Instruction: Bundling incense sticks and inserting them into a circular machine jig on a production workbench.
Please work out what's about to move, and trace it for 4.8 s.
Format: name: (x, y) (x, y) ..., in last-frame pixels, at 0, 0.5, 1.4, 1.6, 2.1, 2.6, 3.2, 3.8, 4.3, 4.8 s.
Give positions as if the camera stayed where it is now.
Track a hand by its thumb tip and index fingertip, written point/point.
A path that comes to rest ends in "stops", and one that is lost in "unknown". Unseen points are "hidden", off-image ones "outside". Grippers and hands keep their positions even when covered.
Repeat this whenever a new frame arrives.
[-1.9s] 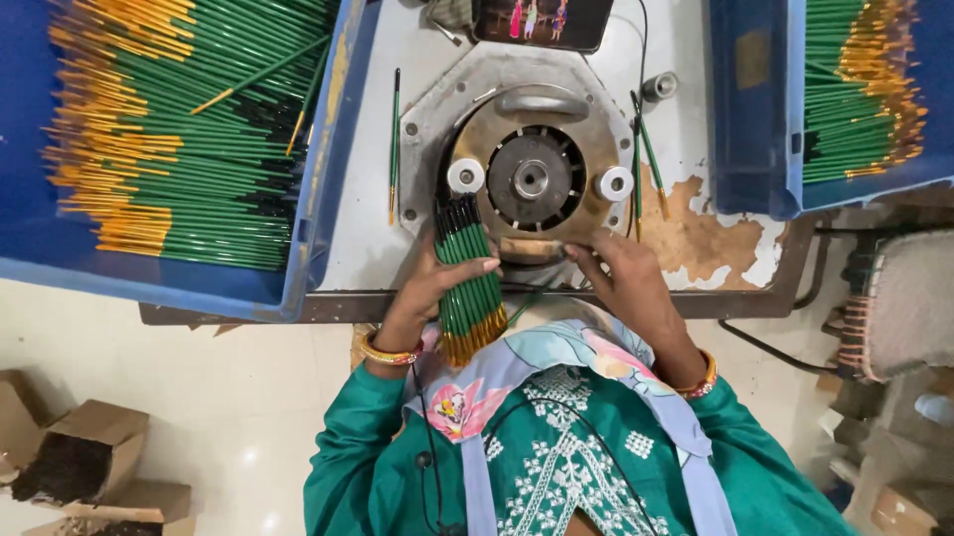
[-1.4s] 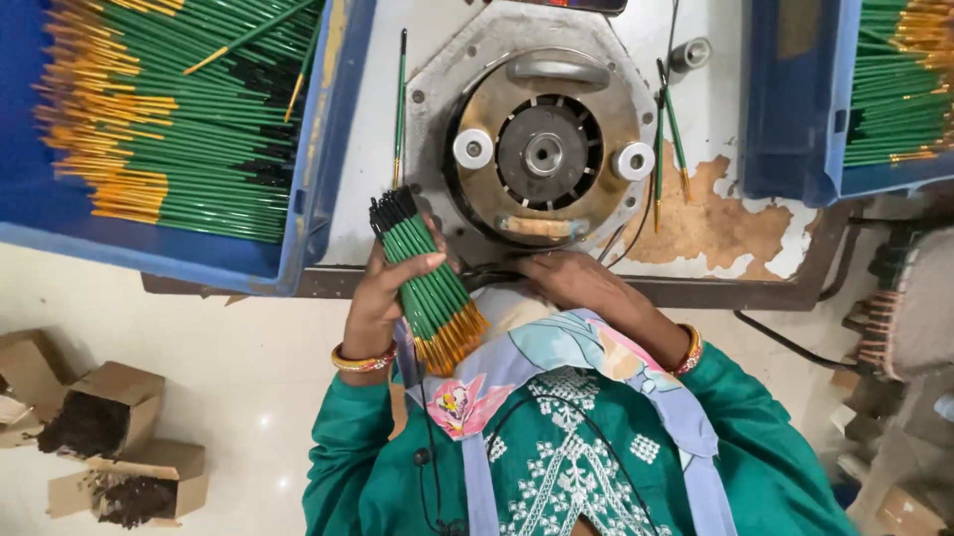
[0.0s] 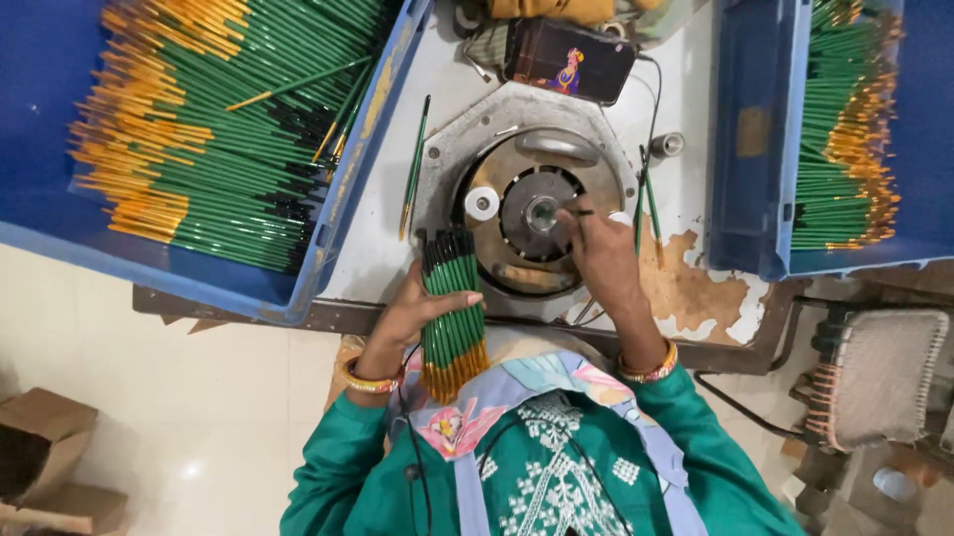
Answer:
large bundle of green sticks with orange tips: (452, 316) (452, 315) (438, 306) (439, 310) (468, 303) (441, 316) (462, 307) (444, 316) (460, 304) (441, 314)
small bunch of green sticks with orange tips: (569, 214) (560, 230) (559, 211) (551, 215) (505, 297) (547, 227) (512, 290) (542, 226) (511, 295) (588, 256)
left hand: (475, 298)/(466, 270) (475, 298)/(465, 256) (457, 291)/(449, 270) (458, 291)/(447, 265) (488, 319)/(485, 272) (455, 288)/(447, 267) (490, 316)/(484, 274) (461, 298)/(454, 276) (484, 323)/(479, 280) (458, 294)/(453, 271)
right hand: (558, 221)/(565, 216) (550, 230)/(549, 217) (557, 222)/(559, 202) (546, 223)/(539, 205) (520, 302)/(521, 276) (553, 238)/(546, 211) (521, 304)/(528, 284) (546, 243)/(528, 211) (517, 303)/(522, 279) (573, 263)/(582, 248)

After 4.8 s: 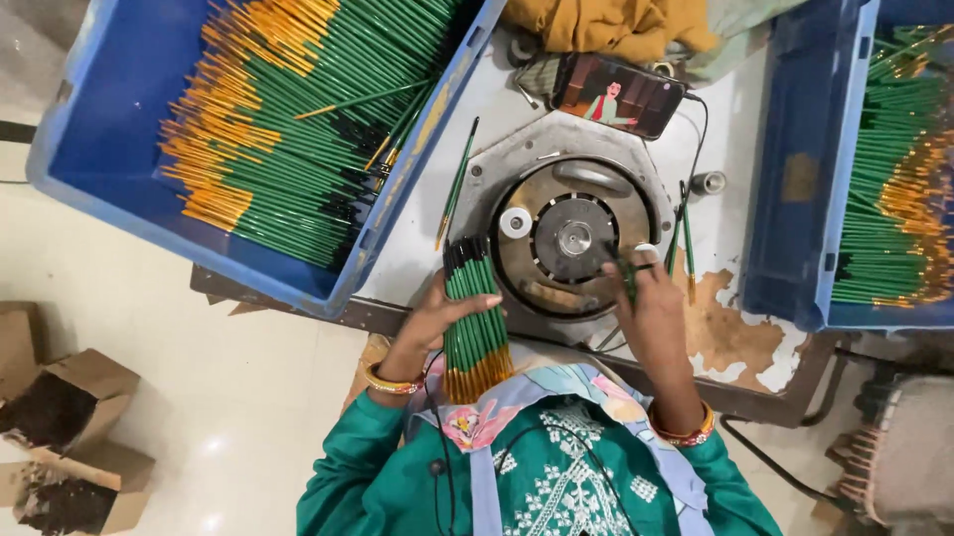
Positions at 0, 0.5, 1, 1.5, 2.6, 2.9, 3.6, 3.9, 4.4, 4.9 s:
large bundle of green sticks with orange tips: (474, 319) (473, 314) (476, 320) (475, 319) (472, 320) (466, 323) (477, 325) (464, 328) (480, 321) (495, 326)
small bunch of green sticks with orange tips: (626, 272) (591, 241) (592, 253) (604, 266) (585, 246) (577, 241) (631, 272) (575, 246) (576, 262) (593, 252)
left hand: (492, 301)/(488, 277) (492, 298)/(483, 267) (499, 304)/(486, 274) (496, 298)/(484, 269) (495, 298)/(485, 271) (484, 301)/(478, 284) (504, 313)/(496, 286) (485, 303)/(480, 282) (498, 309)/(493, 280) (524, 326)/(513, 284)
right hand: (610, 278)/(620, 264) (593, 258)/(596, 236) (593, 263)/(586, 238) (609, 266)/(611, 239) (608, 258)/(613, 231) (586, 250)/(586, 223) (606, 284)/(624, 250) (581, 265)/(591, 230) (587, 280)/(588, 248) (571, 248)/(559, 248)

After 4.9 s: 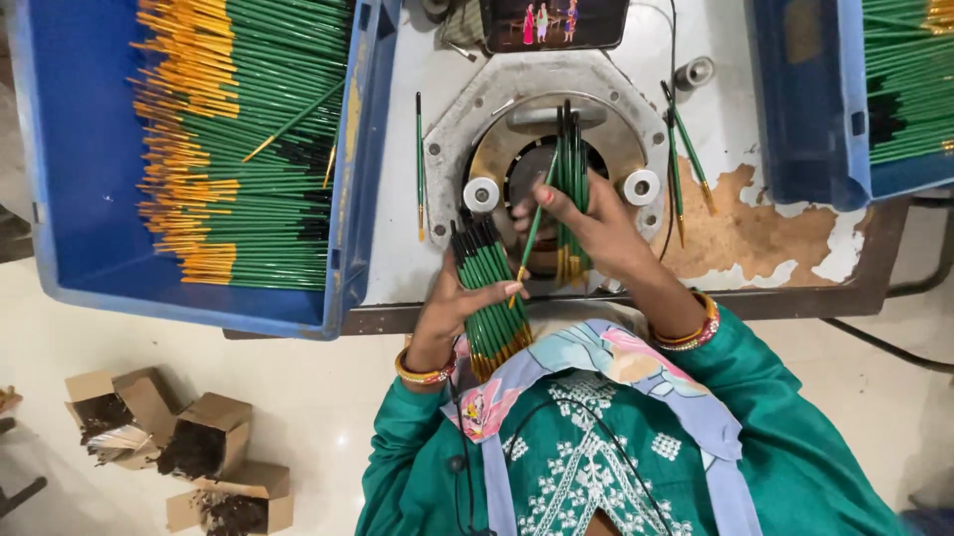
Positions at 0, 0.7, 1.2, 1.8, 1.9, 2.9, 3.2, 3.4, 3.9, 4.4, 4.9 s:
large bundle of green sticks with orange tips: (489, 295) (484, 293) (478, 298) (465, 291) (464, 286) stops
small bunch of green sticks with orange tips: (569, 194) (545, 208) (534, 208) outside outside hidden hidden hidden hidden hidden hidden
small bunch of green sticks with orange tips: hidden hidden hidden hidden hidden (577, 175) (572, 171) (576, 175) (542, 169) (531, 170) (470, 180)
left hand: (516, 289)/(499, 247) (509, 281)/(498, 239) (500, 287)/(488, 245) (462, 261)/(464, 245) (467, 260)/(460, 237) (456, 259)/(458, 245) (469, 264)/(464, 252) (464, 263)/(456, 243) (469, 266)/(463, 253) stops
right hand: (542, 196)/(535, 197) (524, 210)/(513, 184) (514, 204)/(503, 178) outside (946, 98)/(938, 65) (567, 178)/(574, 166) (557, 186)/(556, 172) (562, 183)/(558, 167) (544, 198)/(549, 145) (531, 205)/(535, 161) (475, 210)/(457, 170)

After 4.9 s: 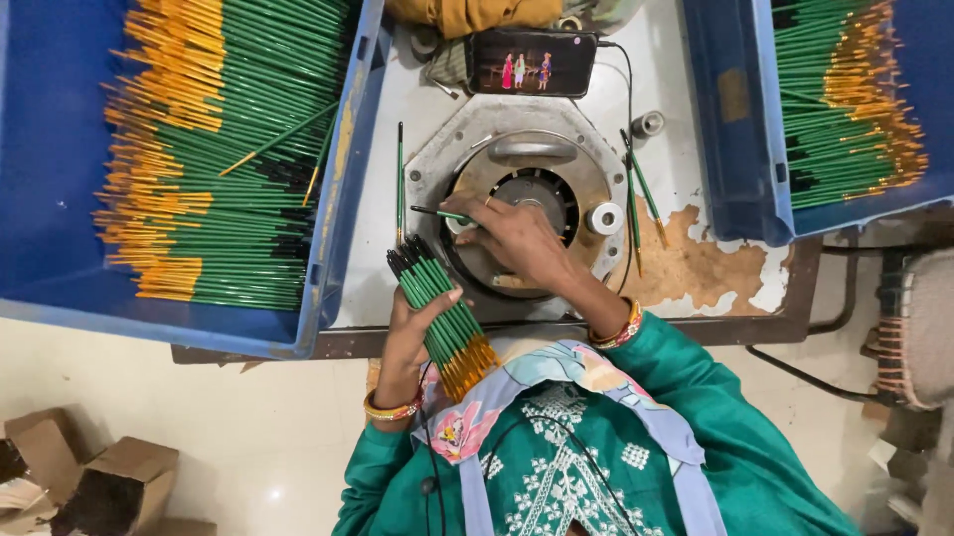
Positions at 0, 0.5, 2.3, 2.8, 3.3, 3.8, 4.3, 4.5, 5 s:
large bundle of green sticks with orange tips: (441, 316) (436, 315) hidden hidden hidden (446, 315) (542, 227) (509, 254) (397, 310)
small bunch of green sticks with orange tips: (459, 217) (525, 195) (688, 411) (570, 411) (576, 387) hidden hidden hidden (930, 391)
right hand: (462, 245)/(447, 208) (525, 224)/(526, 190) (675, 406)/(670, 413) (571, 408)/(570, 413) (571, 385)/(569, 388) (594, 371)/(596, 372) (591, 383)/(588, 382) (615, 391)/(609, 388) (927, 387)/(906, 371)

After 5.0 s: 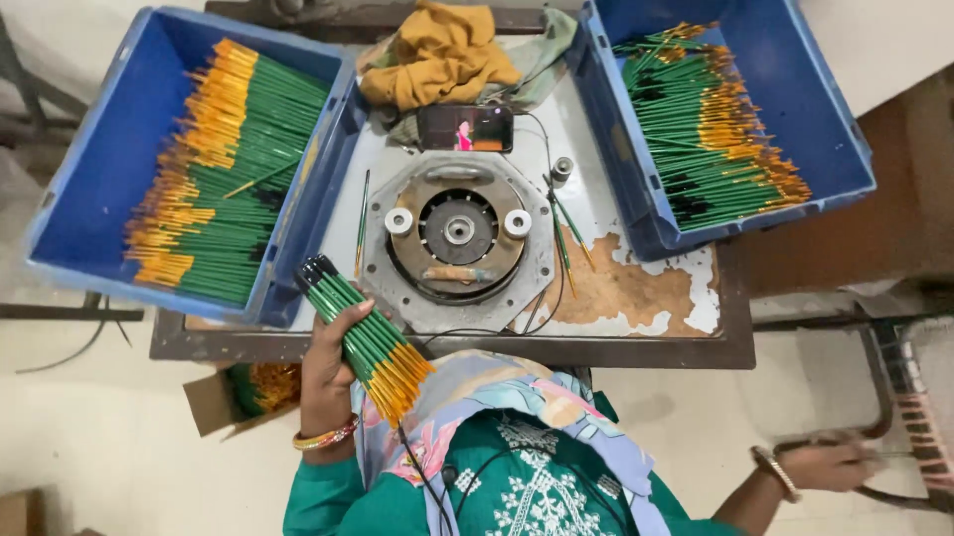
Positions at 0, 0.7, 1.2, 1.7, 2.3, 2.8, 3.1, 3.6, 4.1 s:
large bundle of green sticks with orange tips: (364, 337) (428, 321) (390, 329) (401, 327) (413, 325) (393, 320) (400, 333) (416, 320) (400, 326)
small bunch of green sticks with orange tips: (872, 454) (438, 266) (546, 198) (493, 231) (490, 227) (521, 222) (477, 226) (440, 289) (483, 230)
left hand: (367, 306)/(358, 291) (442, 314)/(432, 286) (407, 306)/(404, 301) (409, 312)/(407, 300) (430, 320)/(420, 303) (397, 293)/(400, 290) (410, 307)/(407, 302) (433, 312)/(426, 292) (410, 304)/(404, 298)
right hand: (866, 448)/(848, 437) (435, 280)/(446, 264) (524, 207)/(524, 215) (484, 234)/(492, 230) (476, 231)/(475, 227) (515, 227)/(509, 214) (482, 230)/(476, 213) (454, 274)/(447, 251) (498, 237)/(492, 217)

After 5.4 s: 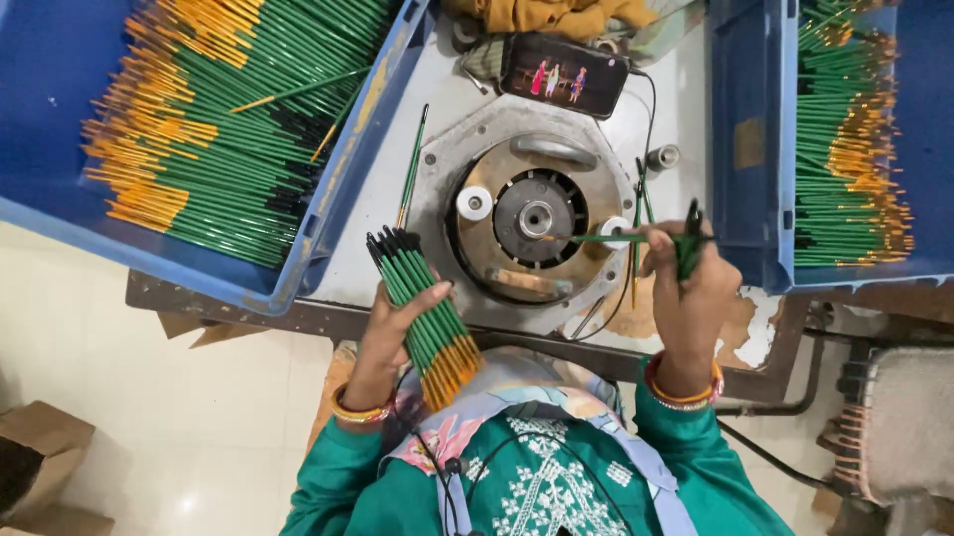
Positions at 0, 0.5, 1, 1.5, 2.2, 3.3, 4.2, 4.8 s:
large bundle of green sticks with orange tips: (425, 317) (435, 328) (463, 312) (427, 327) (449, 305) (455, 319) (463, 324) (439, 316)
small bunch of green sticks with orange tips: (687, 244) (562, 227) (517, 297) (555, 222) (645, 251) (560, 248) (562, 259) (585, 289)
left hand: (443, 290)/(438, 272) (449, 309)/(445, 286) (483, 323)/(474, 297) (442, 301)/(438, 284) (474, 303)/(455, 277) (477, 312)/(469, 280) (491, 325)/(484, 286) (463, 304)/(453, 274)
right hand: (641, 229)/(641, 231) (561, 237)/(558, 213) (522, 294)/(533, 276) (562, 233)/(564, 202) (569, 263)/(565, 244) (532, 251)/(535, 260) (535, 262)/(534, 262) (573, 272)/(562, 276)

